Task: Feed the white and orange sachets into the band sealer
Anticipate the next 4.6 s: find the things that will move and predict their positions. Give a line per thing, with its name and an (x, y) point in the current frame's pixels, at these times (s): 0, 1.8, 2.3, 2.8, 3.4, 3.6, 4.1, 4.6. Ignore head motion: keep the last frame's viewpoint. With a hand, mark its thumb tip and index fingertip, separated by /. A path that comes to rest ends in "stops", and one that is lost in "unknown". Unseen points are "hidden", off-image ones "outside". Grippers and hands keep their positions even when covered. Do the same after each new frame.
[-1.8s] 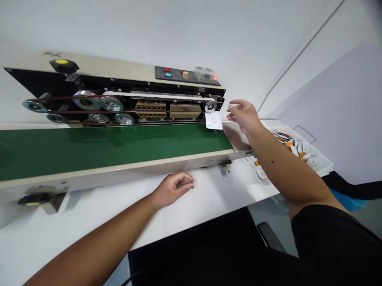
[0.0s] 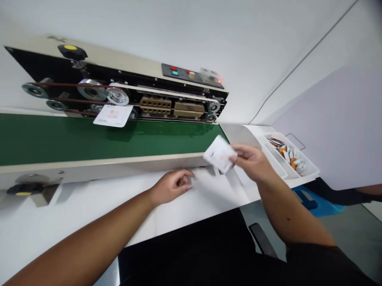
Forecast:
white sachet: (220, 153) (148, 115) (148, 115) hidden hidden hidden hidden hidden
bunch of white and orange sachets: (257, 170) (257, 170) (257, 170) (262, 170) (261, 163) stops
left hand: (192, 187)/(193, 179) (189, 185)/(191, 182) (189, 184)/(190, 182) (188, 183)/(191, 181) stops
right hand: (227, 157)/(223, 150) (243, 149)/(244, 146) (244, 161)/(239, 155) (254, 173)/(244, 165) (249, 160)/(245, 158) (249, 152)/(248, 151) (252, 141)/(252, 143) unknown

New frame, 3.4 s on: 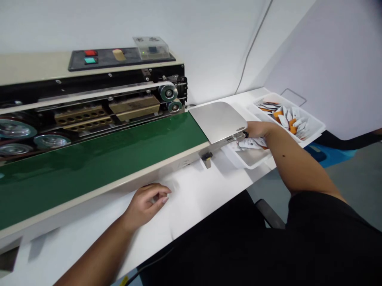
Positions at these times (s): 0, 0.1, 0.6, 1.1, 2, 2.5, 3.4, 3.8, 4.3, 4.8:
bunch of white and orange sachets: (251, 143) (256, 142) (256, 142) (254, 142) (249, 143) (230, 157) (177, 194) (172, 198) (177, 200) (180, 194)
white sachet: hidden hidden hidden hidden hidden hidden hidden hidden (177, 190) (202, 109)
left hand: (166, 196)/(169, 194) (166, 197)/(169, 194) (167, 197)/(170, 195) (166, 195)/(169, 194) (166, 194)/(168, 194) (166, 200)/(169, 194) (172, 201)/(178, 191) (171, 200)/(175, 196) (172, 203)/(175, 195) (177, 203)/(177, 184)
right hand: (238, 143)/(234, 139) (236, 132)/(236, 130) (237, 118)/(239, 120) unknown

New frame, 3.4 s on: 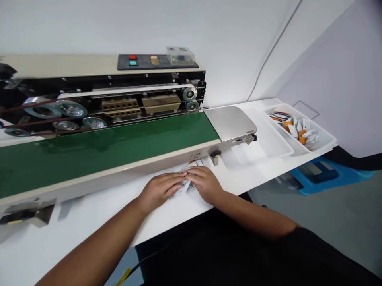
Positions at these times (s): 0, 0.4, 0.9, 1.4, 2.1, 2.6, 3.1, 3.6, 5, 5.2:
white sachet: hidden hidden (186, 177) (218, 107) (181, 110) (181, 110) (181, 110) (181, 110) (181, 110) hidden
white sachet: hidden hidden hidden hidden hidden (183, 182) (185, 183) (196, 175) (167, 111) (167, 111)
left hand: (180, 187)/(187, 179) (180, 186)/(183, 183) (180, 188)/(184, 181) (184, 190)/(186, 174) (183, 190)/(186, 177) (182, 188)/(186, 176) (176, 183)/(181, 180) (180, 197)/(185, 183) (166, 182)/(171, 185) (168, 183)/(172, 185)
right hand: (192, 180)/(181, 179) (190, 180)/(182, 177) (196, 176)/(188, 175) (225, 114)/(225, 111) (203, 155)/(196, 150) (186, 186)/(179, 172) (191, 183)/(187, 181) (201, 172)/(199, 169) (174, 219)/(166, 196) (170, 224)/(162, 200)

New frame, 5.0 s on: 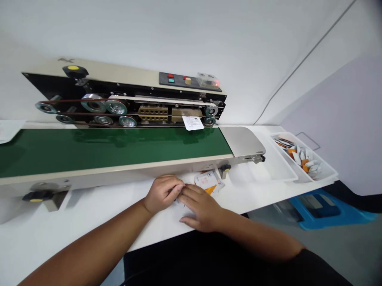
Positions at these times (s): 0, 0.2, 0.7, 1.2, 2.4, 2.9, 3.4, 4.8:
white sachet: (181, 199) (180, 193) (196, 188) (191, 182) (216, 122) (59, 131) stops
white sachet: hidden hidden (191, 208) (191, 208) (189, 215) (195, 195) (192, 185) (116, 126)
left hand: (181, 185)/(184, 189) (183, 187)/(185, 190) (187, 202)/(189, 193) (185, 182)/(182, 193) (191, 226)/(202, 203) (190, 197)/(196, 196) (187, 185)/(187, 180) (187, 187)/(190, 185)
right hand: (180, 226)/(176, 200) (175, 232)/(170, 205) (204, 190)/(201, 187) (203, 186)/(199, 185) (221, 115)/(227, 112) (207, 194)/(204, 181) (198, 186)/(199, 186) (211, 194)/(202, 189)

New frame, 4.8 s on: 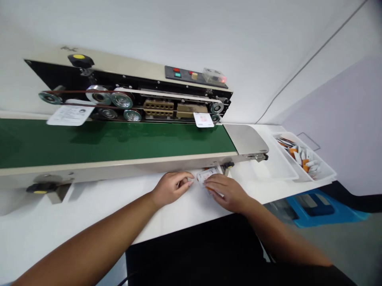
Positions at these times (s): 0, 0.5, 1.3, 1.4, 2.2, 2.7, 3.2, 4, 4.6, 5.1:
white sachet: (206, 176) (194, 185) (236, 132) (234, 126) (198, 121) (198, 121) (198, 121) (198, 121) (198, 121) hidden
orange sachet: (204, 177) (204, 177) (204, 177) (204, 177) (199, 179) (198, 193) (207, 177) (228, 125) (215, 121) (215, 121)
white sachet: hidden hidden hidden hidden hidden (202, 178) (202, 178) (202, 178) (202, 178) (201, 188)
left hand: (190, 182)/(193, 180) (195, 187)/(196, 179) (193, 189)/(198, 181) (193, 188)/(198, 182) (191, 185)/(196, 183) (195, 191)/(197, 183) (191, 186)/(193, 181) (193, 189)/(194, 187) (194, 190)/(193, 191) (194, 189)/(193, 190)
right hand: (214, 189)/(205, 184) (202, 189)/(193, 185) (240, 143)/(240, 130) (237, 133)/(237, 123) (203, 201)/(196, 181) (197, 193)/(188, 191) (214, 177)/(215, 181) (231, 119)/(230, 119) (231, 106)/(233, 105) (199, 208)/(195, 185)

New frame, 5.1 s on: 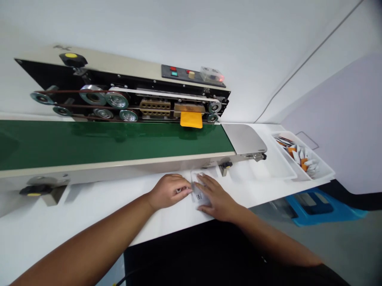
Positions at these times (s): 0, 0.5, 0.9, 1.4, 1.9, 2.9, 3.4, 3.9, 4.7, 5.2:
white sachet: (199, 189) (196, 194) (217, 173) (221, 126) (212, 122) (212, 122) (212, 122) hidden hidden hidden
white sachet: (201, 202) (201, 192) (201, 186) (200, 188) (199, 186) (232, 125) (214, 115) stops
white plastic tray: (273, 160) (273, 160) (273, 160) (273, 160) (273, 160) (273, 160) (273, 160) (273, 160) (273, 160) (279, 151)
white bin full of sachets: (300, 157) (300, 157) (300, 157) (300, 157) (300, 157) (300, 157) (300, 157) (300, 156) (311, 156) hidden
left hand: (192, 191)/(191, 191) (192, 194)/(202, 183) (192, 187)/(197, 183) (191, 186)/(196, 186) (189, 181)/(190, 181) (191, 190)/(194, 180) (189, 189)/(192, 184) (189, 181)/(190, 182) (251, 194)/(255, 178) (264, 177)/(269, 164)
right hand: (198, 209)/(193, 186) (202, 197)/(192, 194) (226, 170)/(224, 167) (223, 117)/(229, 116) (243, 116)/(242, 116) (234, 124)/(228, 121) (245, 143)/(247, 127) (300, 164)/(304, 163) (310, 174)/(306, 176) unknown

